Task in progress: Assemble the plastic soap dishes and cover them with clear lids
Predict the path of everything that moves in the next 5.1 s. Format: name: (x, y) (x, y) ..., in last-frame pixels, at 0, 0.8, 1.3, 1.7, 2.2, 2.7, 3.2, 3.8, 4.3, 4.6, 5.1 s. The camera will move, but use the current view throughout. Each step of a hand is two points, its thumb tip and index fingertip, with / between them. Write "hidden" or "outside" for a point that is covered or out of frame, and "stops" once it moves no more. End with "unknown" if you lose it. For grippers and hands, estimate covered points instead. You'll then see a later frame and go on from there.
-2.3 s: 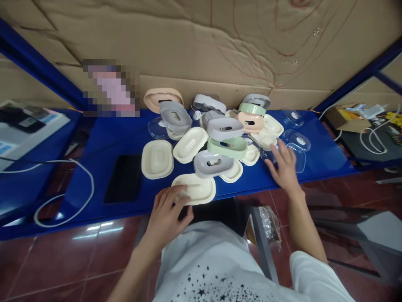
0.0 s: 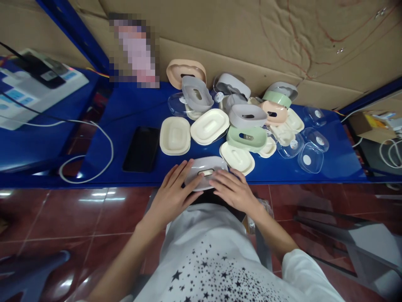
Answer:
lavender slotted soap tray: (206, 172) (191, 165) (194, 164) (194, 163) (197, 170) (198, 168) (198, 169) (199, 166) (198, 164) (198, 162) (199, 168)
green slotted soap tray: (247, 138) (248, 137) (242, 155) (244, 159) (234, 163) stops
cream soap dish base: (210, 127) (210, 127) (210, 127) (210, 127) (209, 126) (221, 140) (207, 126) stops
clear lid with sticker: hidden hidden hidden hidden hidden (200, 132) (202, 133) (198, 162) (196, 161) (196, 159) (199, 165)
left hand: (198, 189)/(205, 175) (186, 183)/(190, 170) (189, 181)/(194, 170) (201, 182)/(208, 173) (190, 187)/(192, 174) (192, 183)/(189, 165) (190, 186)/(191, 174) (196, 183)/(194, 163) (195, 183)/(188, 161) (197, 180)/(187, 159) (195, 184)/(192, 160)
right hand: (218, 188)/(210, 180) (250, 156)/(248, 143) (241, 175)/(238, 164) (247, 178)/(242, 168) (217, 137)/(208, 135) (222, 158)/(208, 154) (211, 144)/(208, 144) (206, 176)/(208, 180) (210, 178)/(197, 164) (212, 172)/(197, 157) (212, 181)/(201, 166)

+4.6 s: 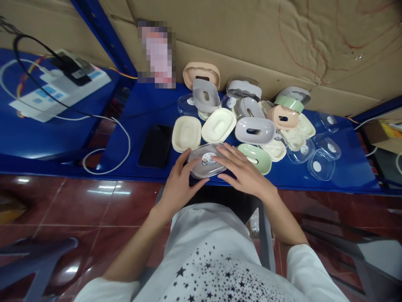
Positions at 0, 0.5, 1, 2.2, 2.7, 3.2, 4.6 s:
lavender slotted soap tray: (208, 162) (209, 167) (207, 165) (199, 163) stops
clear lid with sticker: (208, 159) (209, 165) (208, 163) (200, 161) stops
clear lid with sticker: hidden hidden hidden (289, 144) (281, 154) (283, 161) (261, 162)
left hand: (206, 180)/(199, 158) (204, 183)/(203, 160) (204, 181)/(205, 158) (236, 181)/(252, 177) (240, 182)/(251, 179) (242, 180)/(254, 177) (251, 180)/(255, 167)
right hand: (222, 173)/(209, 157) (220, 181)/(212, 166) (217, 182)/(216, 160) (265, 149)/(270, 129) (272, 163)/(273, 149) (276, 177)/(280, 164) (255, 181)/(264, 163)

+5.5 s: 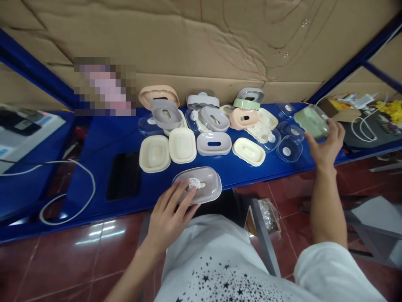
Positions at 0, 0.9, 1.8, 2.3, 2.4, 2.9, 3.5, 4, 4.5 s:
lavender slotted soap tray: (197, 186) (261, 165) (313, 148) stops
clear lid with sticker: (197, 184) (262, 161) (314, 145) stops
lavender slotted soap tray: (214, 143) (214, 143) (214, 143) (213, 156) (212, 162) (209, 169) (194, 175) (220, 164) (212, 169)
cream soap dish base: (249, 151) (249, 151) (249, 151) (249, 151) (249, 151) (235, 154) (222, 158) hidden hidden
left hand: (195, 201)/(197, 187) (230, 188)/(246, 177) (188, 174)/(188, 157) (194, 181)/(196, 166) (197, 184)/(202, 170) (196, 185)/(200, 175) (189, 193)/(186, 190) (216, 178)/(216, 174) (204, 185)/(210, 181)
right hand: (300, 134)/(327, 121) (264, 179)/(275, 156) (264, 160)/(263, 149) (223, 171)/(214, 164) (226, 176)/(220, 163) (245, 167)/(241, 161) (234, 173)/(230, 168) (233, 177)/(229, 165) (228, 182)/(220, 175)

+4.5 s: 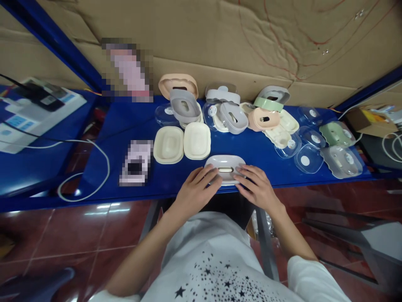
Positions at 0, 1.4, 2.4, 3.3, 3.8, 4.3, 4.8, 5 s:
cream soap dish base: (197, 140) (197, 140) (197, 140) (197, 140) (197, 140) (197, 140) (201, 140) (209, 165)
lavender slotted soap tray: (225, 169) (216, 172) (215, 175) (220, 176) (363, 161) (365, 164) stops
clear lid with sticker: (213, 113) (220, 162) (215, 172) (222, 172) (366, 157) (369, 161) stops
left hand: (215, 184)/(221, 181) (209, 184)/(205, 158) (209, 188)/(209, 163) (212, 186)/(211, 162) (208, 180)/(210, 167) (207, 179)/(210, 171) (213, 175)/(212, 158) (213, 184)/(213, 179)
right hand: (239, 185)/(232, 177) (223, 181)/(227, 159) (222, 190)/(211, 183) (228, 190)/(221, 177) (347, 165)/(371, 160) unknown

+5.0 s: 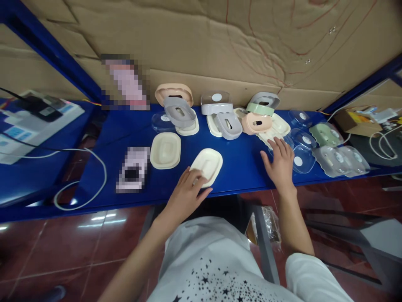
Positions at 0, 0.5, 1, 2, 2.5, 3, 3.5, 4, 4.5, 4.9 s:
lavender slotted soap tray: (229, 124) (231, 129) (207, 169) (211, 174) (209, 177) (207, 177) (208, 174) (210, 171) (210, 169) (216, 157)
clear lid with sticker: (302, 160) (302, 160) (302, 160) (271, 161) (211, 181) (208, 175) (209, 172) (211, 168) (211, 166) (218, 153)
clear lid with sticker: (279, 146) (279, 146) (279, 146) (279, 146) (279, 146) (279, 146) (279, 146) (279, 146) (279, 146) (272, 156)
left hand: (209, 187)/(209, 182) (200, 185)/(195, 181) (199, 184)/(201, 169) (202, 188)/(202, 168) (202, 190)/(202, 165) (201, 192)/(202, 169) (203, 190)/(212, 173) (204, 186)/(216, 173) (204, 182)/(212, 172) (217, 169)/(220, 156)
right hand: (260, 154)/(262, 141) (227, 145)/(228, 133) (224, 183)/(211, 178) (288, 169)/(285, 159) (218, 177)/(215, 163) (215, 197)/(212, 166) (218, 191)/(212, 172) (221, 188)/(216, 169) (238, 171)/(239, 151) (270, 167)/(273, 157)

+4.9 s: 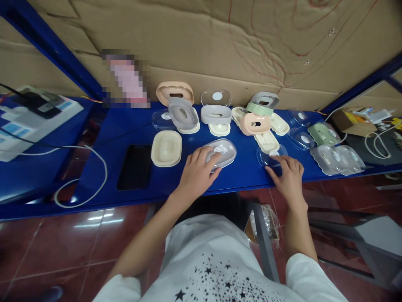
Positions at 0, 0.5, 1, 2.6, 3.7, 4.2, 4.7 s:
lavender slotted soap tray: (218, 155) (258, 158) stops
clear lid with sticker: (219, 152) (260, 155) stops
cream soap dish base: (166, 148) (166, 148) (207, 171) (204, 179) hidden hidden hidden
lavender slotted soap tray: (183, 113) (183, 113) (183, 113) (207, 161) (201, 170) stops
clear lid with sticker: (272, 155) (292, 147) (292, 147) (292, 147) (292, 148) (204, 165) (201, 169)
left hand: (218, 168)/(221, 155) (230, 170)/(237, 152) (204, 189)/(211, 181) (197, 187)/(194, 163) (195, 186)/(198, 173) (197, 187)/(189, 163) (197, 188)/(193, 167)
right hand: (269, 166)/(273, 156) (274, 164)/(273, 149) (280, 145)/(274, 138) (222, 171)/(218, 170) (287, 150)/(294, 141) (217, 184)/(210, 167) (214, 187)/(202, 174)

